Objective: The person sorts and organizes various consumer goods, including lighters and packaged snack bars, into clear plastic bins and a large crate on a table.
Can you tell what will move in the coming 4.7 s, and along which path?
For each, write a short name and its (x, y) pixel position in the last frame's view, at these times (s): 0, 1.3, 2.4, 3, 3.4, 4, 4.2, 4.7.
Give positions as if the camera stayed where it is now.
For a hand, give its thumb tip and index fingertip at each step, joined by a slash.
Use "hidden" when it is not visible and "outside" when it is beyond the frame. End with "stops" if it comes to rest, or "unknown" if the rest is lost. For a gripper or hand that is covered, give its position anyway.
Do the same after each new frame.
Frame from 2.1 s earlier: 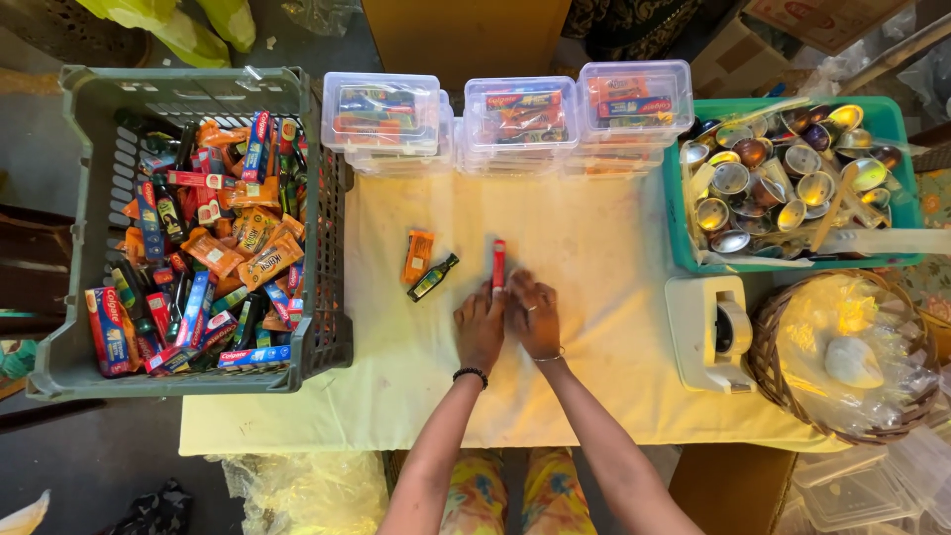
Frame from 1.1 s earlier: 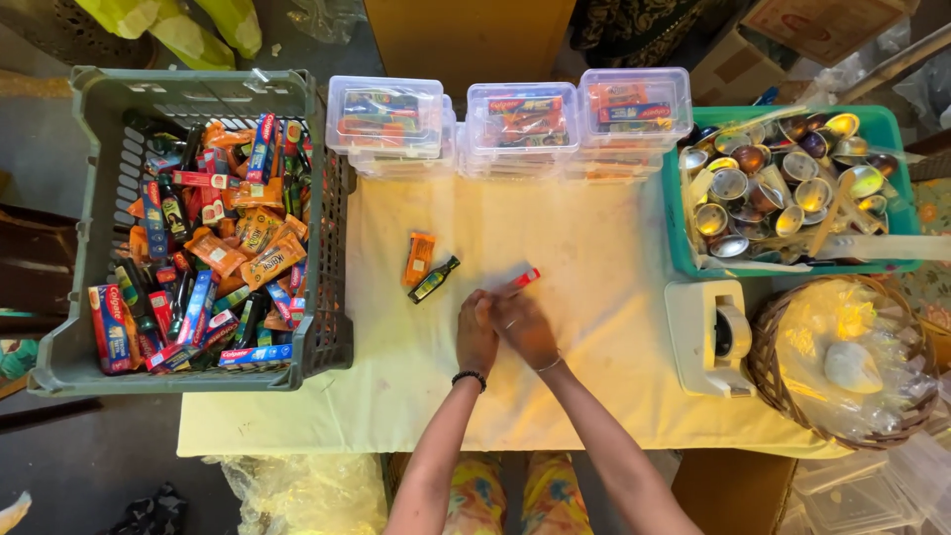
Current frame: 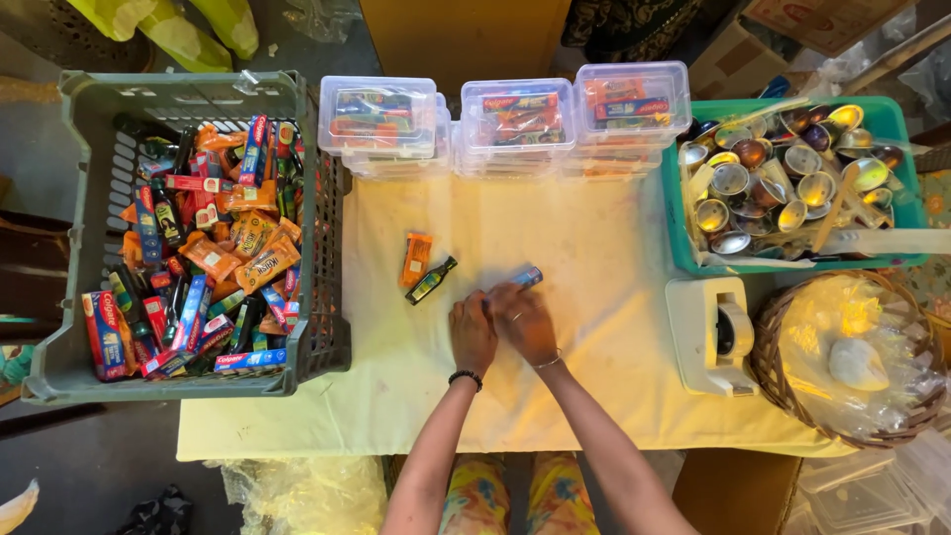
small brownish wiping cloth: (504, 294) hidden hidden hidden hidden (521, 284) (515, 292) (522, 280)
right hand: (498, 308)/(492, 300) (516, 304)/(504, 283) (509, 308)/(502, 286) (509, 306)/(499, 287) (517, 304)/(511, 292) (529, 293)/(530, 276) (528, 296)/(525, 282) (528, 280)/(535, 277)

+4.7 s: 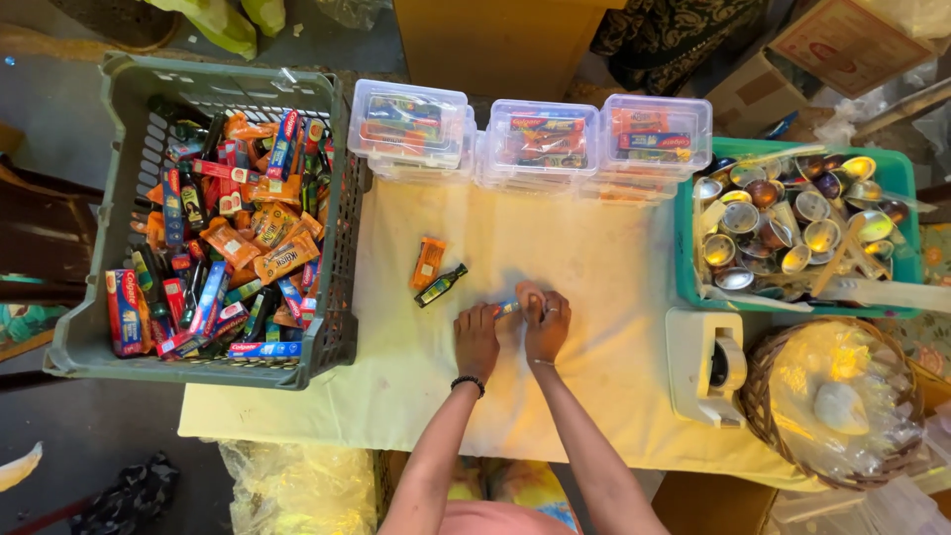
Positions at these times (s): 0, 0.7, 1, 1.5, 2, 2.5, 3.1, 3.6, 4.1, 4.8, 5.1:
small brownish wiping cloth: (529, 294) (538, 293) (530, 305) (525, 305) (521, 305) (531, 312) (537, 314) hidden hidden hidden hidden
right hand: (535, 295)/(542, 292) (537, 289)/(537, 295) (526, 318)/(527, 308) (511, 320)/(515, 319) (525, 320)/(523, 308) (526, 318)/(525, 313) (524, 322)/(524, 313) (518, 331)/(515, 319) (519, 336)/(513, 319) (510, 333)/(502, 320) (499, 341)/(487, 327)

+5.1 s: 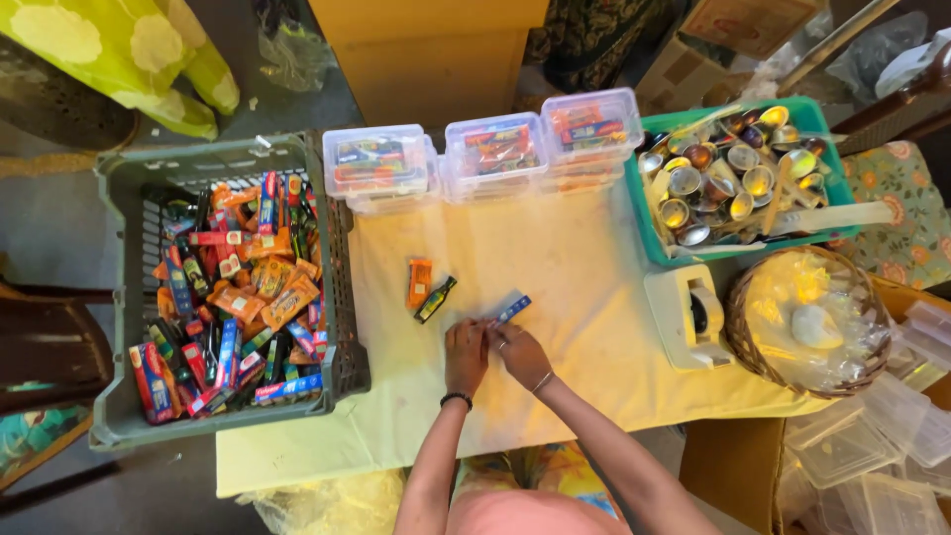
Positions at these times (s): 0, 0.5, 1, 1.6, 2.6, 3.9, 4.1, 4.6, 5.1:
small red and blue toothpaste box: (507, 315) (479, 304) (499, 316) (497, 317) (503, 313) (512, 311) (512, 315) (509, 318) (530, 326)
small brownish wiping cloth: hidden hidden (509, 319) (501, 320) (500, 331) (511, 324) (525, 309) (515, 333) (575, 327)
left hand: (485, 337)/(484, 321) (490, 342)/(476, 322) (476, 338)/(476, 323) (480, 338)/(474, 322) (491, 334)/(482, 324) (500, 333)/(494, 325) (493, 330)/(495, 333) (498, 331)/(494, 324) (537, 338)/(534, 327)
right hand: (502, 344)/(489, 334) (500, 331)/(497, 325) (503, 326)/(499, 319) (500, 328)/(492, 318) (504, 342)/(496, 318) (515, 335)/(509, 319) (518, 329)/(512, 312) (513, 351)/(507, 340) (614, 317)/(595, 294)

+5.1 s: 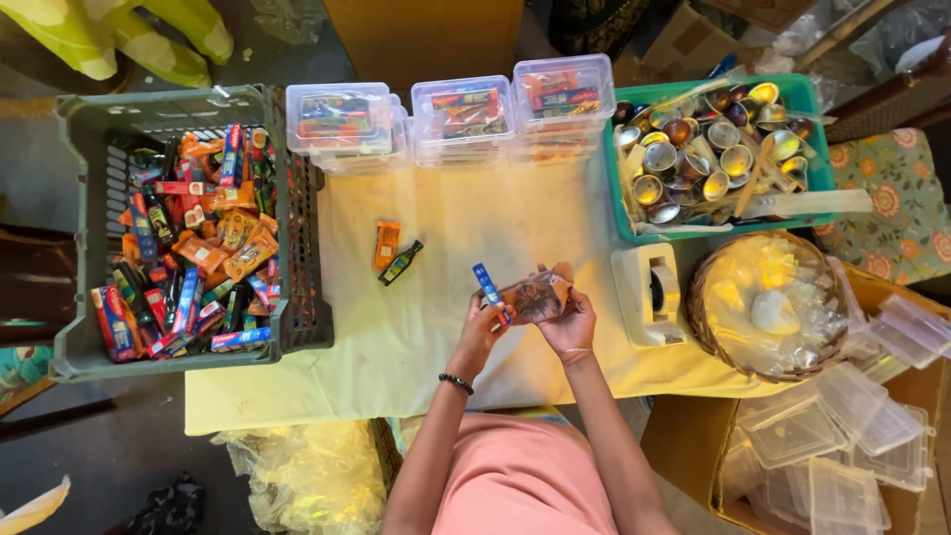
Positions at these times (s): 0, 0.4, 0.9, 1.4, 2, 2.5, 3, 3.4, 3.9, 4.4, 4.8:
small red and blue toothpaste box: (492, 293) (494, 294) (526, 320) (523, 312) (474, 286) (429, 276) (450, 280) (466, 284) (483, 314) (456, 274) (500, 325)
small brownish wiping cloth: (535, 296) (519, 277) (520, 277) (518, 286) (481, 324) (496, 322) (475, 282) (472, 280) (468, 278) (482, 279) (492, 279)
left hand: (498, 304)/(497, 294) (497, 299)/(504, 296) (525, 323)/(529, 318) (519, 322)/(526, 309) (471, 287)/(487, 294) (409, 265)/(417, 259) (470, 291)/(484, 276) (450, 274)/(465, 267) (477, 289)/(487, 272) (451, 264)/(443, 255) (493, 303)/(496, 289)
right hand: (572, 288)/(556, 264) (530, 282)/(528, 255) (511, 267)/(523, 247) (527, 275)/(524, 265) (477, 304)/(466, 300) (496, 310)/(507, 279) (469, 270)/(480, 238) (479, 309)/(484, 280) (461, 260)/(463, 231) (468, 288)/(476, 267) (503, 259)/(500, 252)

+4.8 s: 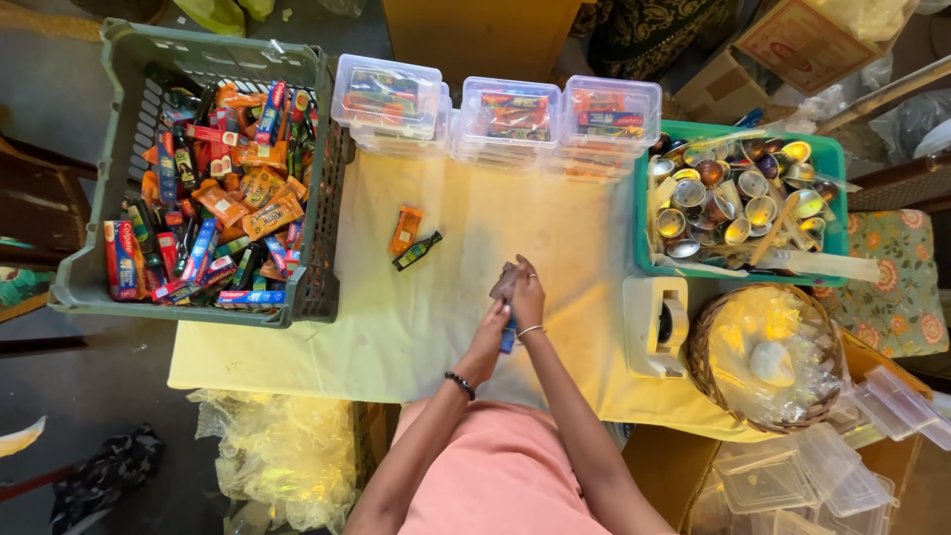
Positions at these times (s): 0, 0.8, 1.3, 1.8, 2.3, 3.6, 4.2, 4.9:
small red and blue toothpaste box: (508, 328) (525, 320) (496, 280) (510, 322) (490, 274) hidden (497, 265) (455, 282)
small brownish wiping cloth: (507, 282) (518, 278) (513, 282) (507, 285) hidden (515, 259) (518, 296) (514, 299)
left hand: (506, 306)/(509, 293) (517, 295)/(530, 286) (484, 274)/(488, 266) (505, 302)/(518, 303) (480, 263)/(489, 263) (514, 280)/(529, 268) (493, 258)/(504, 275) (508, 314)/(508, 310)
right hand: (522, 264)/(518, 256) (523, 255)/(532, 236) (512, 302)/(507, 286) (514, 258)/(514, 238) (499, 301)/(499, 279) (515, 247)/(528, 216) (535, 290)/(518, 281) (524, 297)/(535, 270)

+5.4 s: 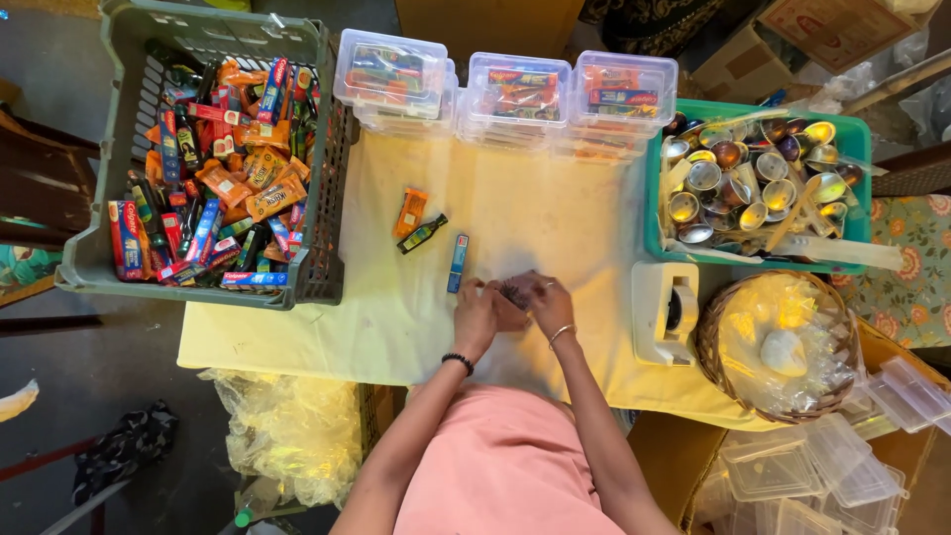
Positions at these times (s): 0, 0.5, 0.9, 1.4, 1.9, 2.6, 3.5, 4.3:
small brownish wiping cloth: (514, 300) (514, 300) (509, 300) (510, 300) (519, 292) (529, 292) (532, 281) (531, 279)
left hand: (493, 306)/(495, 283) (487, 309)/(491, 298) (488, 308)/(484, 295) (492, 290)/(478, 290) (478, 283)/(475, 282) (503, 310)/(515, 299) (455, 286)/(471, 262) (458, 286)/(465, 262)
right hand: (528, 292)/(529, 273) (503, 323)/(512, 311) (506, 310)/(508, 283) (515, 307)/(515, 289) (519, 302)/(520, 296) (526, 303)/(539, 283) (532, 267)/(541, 274) (527, 286)/(543, 270)

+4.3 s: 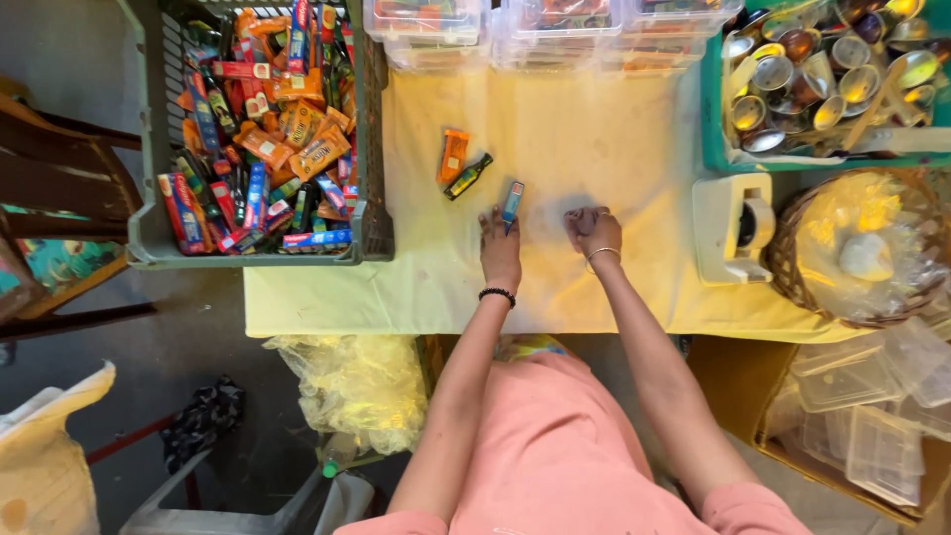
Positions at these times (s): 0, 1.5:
small red and blue toothpaste box: (511, 207) (542, 252)
small brownish wiping cloth: (581, 226) (544, 205)
left hand: (507, 241)/(512, 215) (536, 233)/(548, 239)
right hand: (577, 234)/(593, 215) (549, 185)/(553, 167)

